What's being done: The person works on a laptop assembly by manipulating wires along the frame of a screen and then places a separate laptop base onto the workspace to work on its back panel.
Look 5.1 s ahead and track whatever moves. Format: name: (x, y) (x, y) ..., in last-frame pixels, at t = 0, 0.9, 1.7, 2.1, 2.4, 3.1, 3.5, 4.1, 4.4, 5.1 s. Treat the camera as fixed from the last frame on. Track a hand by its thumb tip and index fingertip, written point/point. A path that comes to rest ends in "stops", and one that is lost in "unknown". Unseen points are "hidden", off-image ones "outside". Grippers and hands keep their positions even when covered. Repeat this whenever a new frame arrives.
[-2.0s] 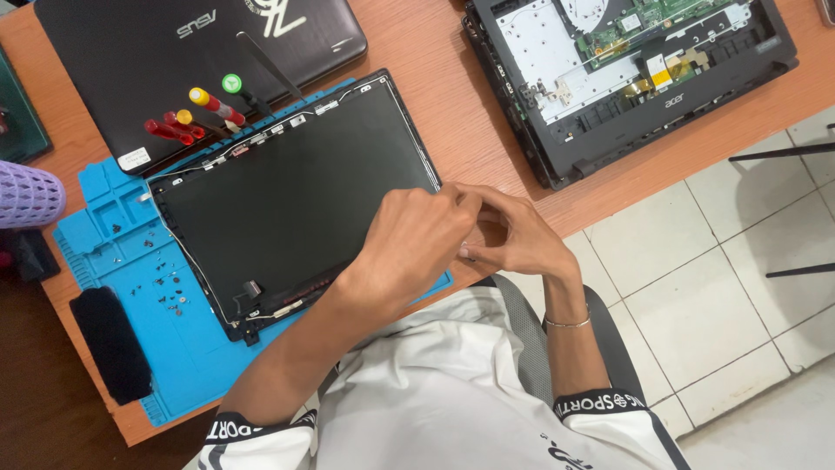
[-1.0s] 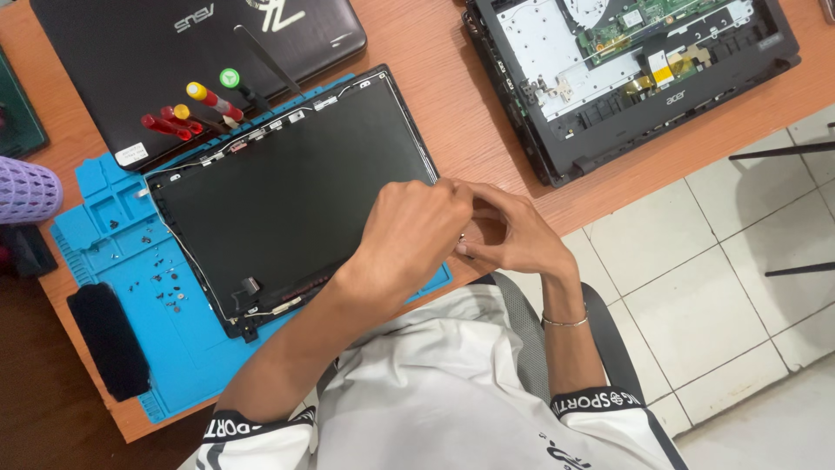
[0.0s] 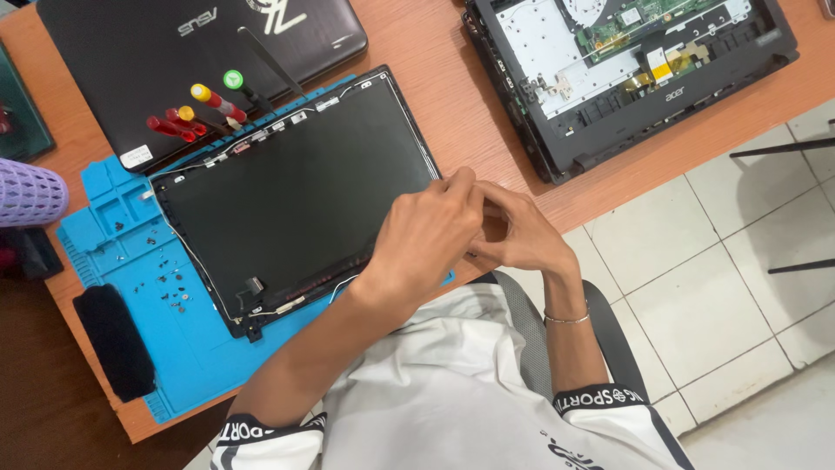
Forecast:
lime green screwdriver: hidden hidden hidden hidden hidden hidden (336, 240) (185, 373) (190, 384) (192, 380)
left hand: (456, 224)/(455, 203) (444, 224)/(445, 203) (436, 240)/(446, 211) (436, 238)/(441, 212) (446, 217)/(430, 211) (440, 214)/(420, 209) (337, 246)/(322, 239) (185, 385)/(179, 378) (193, 390)/(187, 384) (195, 387)/(189, 378)
right hand: (466, 245)/(458, 200) (464, 246)/(459, 190) (466, 250)/(457, 189) (465, 248)/(455, 188) (473, 237)/(455, 187) (473, 232)/(455, 186) (422, 237)/(399, 193) (260, 328)/(206, 298) (255, 336)/(211, 320) (250, 343)/(220, 323)

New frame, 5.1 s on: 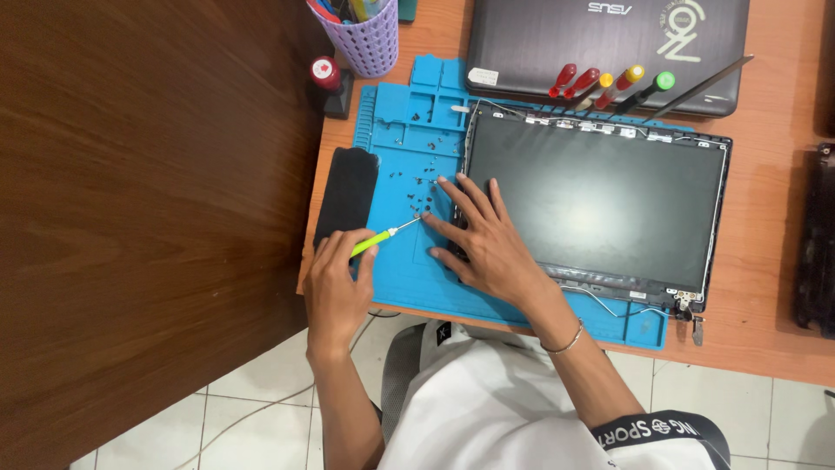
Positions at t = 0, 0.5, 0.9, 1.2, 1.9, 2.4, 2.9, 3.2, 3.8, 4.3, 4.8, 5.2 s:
lime green screwdriver: (376, 240) (378, 240) (374, 242) (372, 242) (405, 245) (592, 267) (732, 336) (734, 343) hidden hidden hidden hidden
left hand: (375, 248)/(373, 237) (379, 249)/(377, 237) (374, 249)/(372, 238) (371, 250)/(369, 239) (413, 244)/(404, 237) (606, 276)/(598, 261) (742, 339)/(736, 323) (744, 344)/(739, 331) (752, 366)/(778, 363) (735, 383)/(754, 380) (729, 351)/(739, 346) (681, 362)/(740, 361)
right hand: (433, 256)/(425, 218) (431, 256)/(424, 213) (431, 254)/(422, 216) (431, 253)/(426, 212) (488, 241)/(496, 239) (672, 293)/(680, 275) (705, 343)/(730, 313) (697, 345)/(723, 315) (700, 345)/(724, 317) (699, 354)/(727, 319) (707, 346)/(723, 320) (703, 355)/(723, 323)

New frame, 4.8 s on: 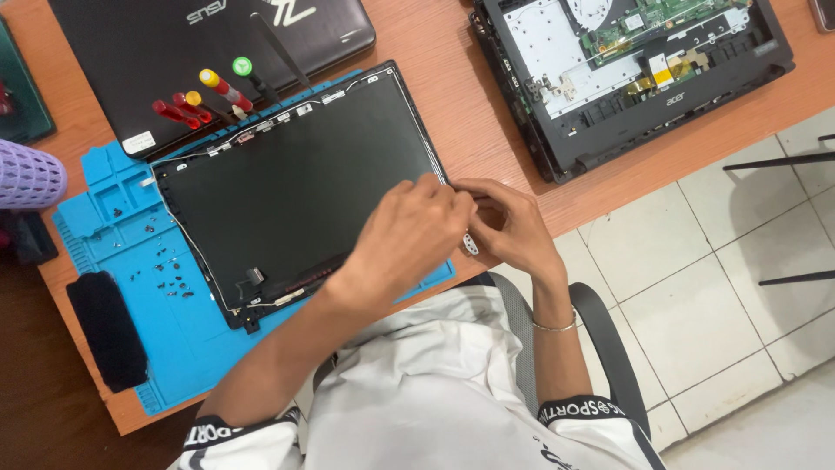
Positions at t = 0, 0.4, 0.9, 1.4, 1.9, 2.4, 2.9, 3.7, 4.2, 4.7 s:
lime green screwdriver: hidden hidden hidden hidden hidden hidden hidden (353, 230) (186, 336) (153, 393)
left hand: (449, 215)/(448, 207) (440, 249)/(460, 215) (441, 238)/(451, 215) (451, 254)/(465, 224) (440, 255)/(461, 213) (433, 241)/(442, 222) (435, 254)/(448, 222) (350, 237)/(335, 235) (185, 343)/(181, 333) (155, 405)/(149, 393)
right hand: (466, 212)/(458, 185) (473, 219)/(462, 186) (472, 218)/(464, 185) (473, 221)/(464, 187) (472, 219)/(464, 186) (470, 219)/(462, 185) (470, 217)/(463, 186) (417, 209)/(406, 183) (263, 283)/(236, 266) (207, 336)/(163, 322)

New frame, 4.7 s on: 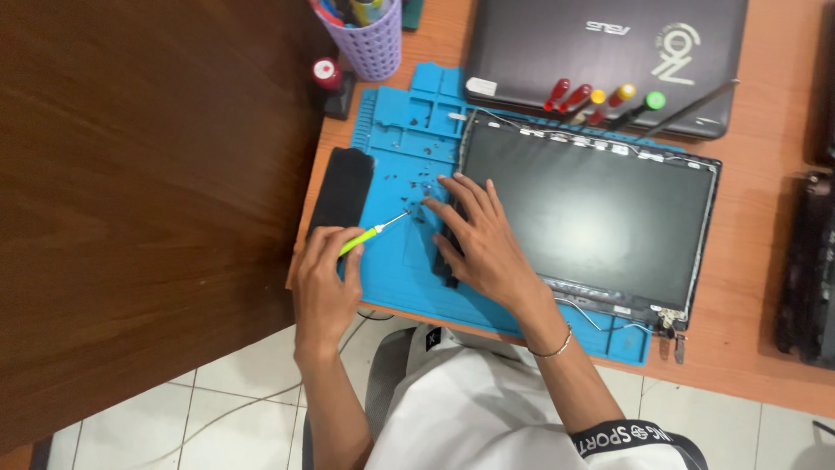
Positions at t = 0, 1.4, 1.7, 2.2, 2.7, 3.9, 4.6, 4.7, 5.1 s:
lime green screwdriver: (365, 236) (387, 219) (469, 203) (622, 204) (715, 162) (694, 163) stops
left hand: (360, 246)/(362, 232) (399, 217)/(387, 214) (482, 204)/(471, 198) (661, 213)/(664, 193) (770, 178)/(767, 155) (745, 179)/(747, 157) (738, 172)/(736, 154) (739, 171)/(736, 154) (739, 167)/(744, 147)
right hand: (437, 239)/(427, 200) (474, 234)/(478, 185) (551, 242)/(574, 196) (656, 258)/(696, 219) (692, 229)/(728, 187) (684, 221)/(720, 182) (683, 225)/(721, 185) (682, 226)/(720, 185) (687, 228)/(727, 189)

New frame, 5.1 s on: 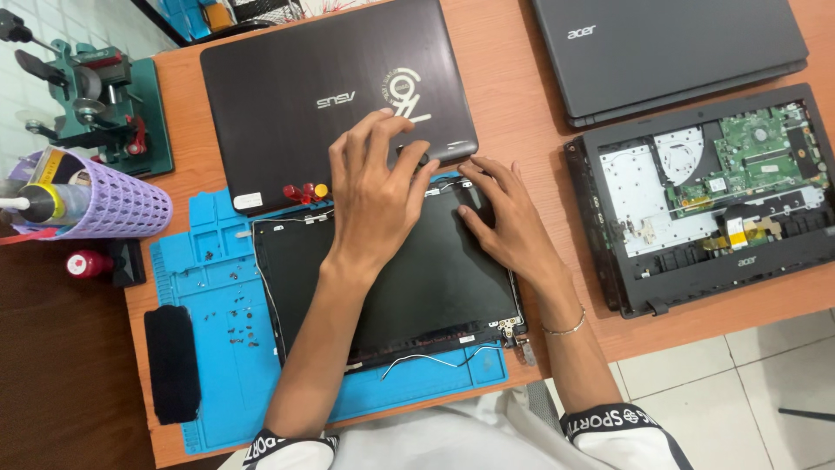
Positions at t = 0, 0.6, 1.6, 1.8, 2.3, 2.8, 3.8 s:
left hand: (433, 164)/(422, 149) (434, 226)/(422, 227) (528, 363)/(528, 345) (526, 362)/(527, 346) (524, 361)/(530, 351) (525, 365)/(530, 353) (508, 365)/(516, 356)
right hand: (460, 212)/(460, 167) (514, 229)/(513, 197) (534, 260)/(528, 238) (535, 262)/(528, 239) (535, 261)/(528, 238) (528, 259)/(523, 239) (515, 257)/(515, 234)

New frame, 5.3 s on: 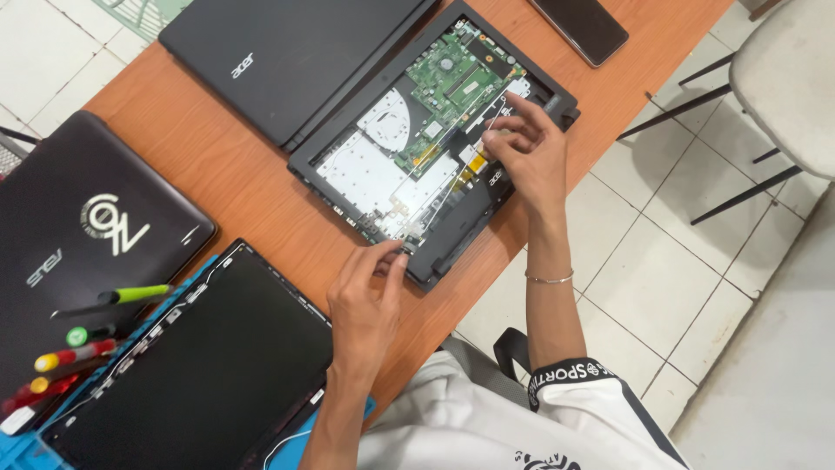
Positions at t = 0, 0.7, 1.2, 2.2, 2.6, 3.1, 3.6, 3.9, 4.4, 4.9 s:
metal hinge with long thin bracket: (458, 178) (450, 158) (440, 159) (391, 157) stops
left hand: (401, 259)/(397, 246) (408, 212)/(404, 200) (388, 219)/(382, 221) (161, 426)/(171, 434) outside outside outside outside (327, 436)/(305, 427) (336, 400)/(331, 394)
right hand: (488, 134)/(506, 94) (510, 105)/(510, 87) (507, 107)/(507, 92) (279, 288)/(287, 285) (275, 296)/(265, 272) (272, 300)/(259, 276) (295, 360)/(271, 340) (321, 397)/(288, 374) (350, 388)/(323, 364) (353, 392)/(334, 364)

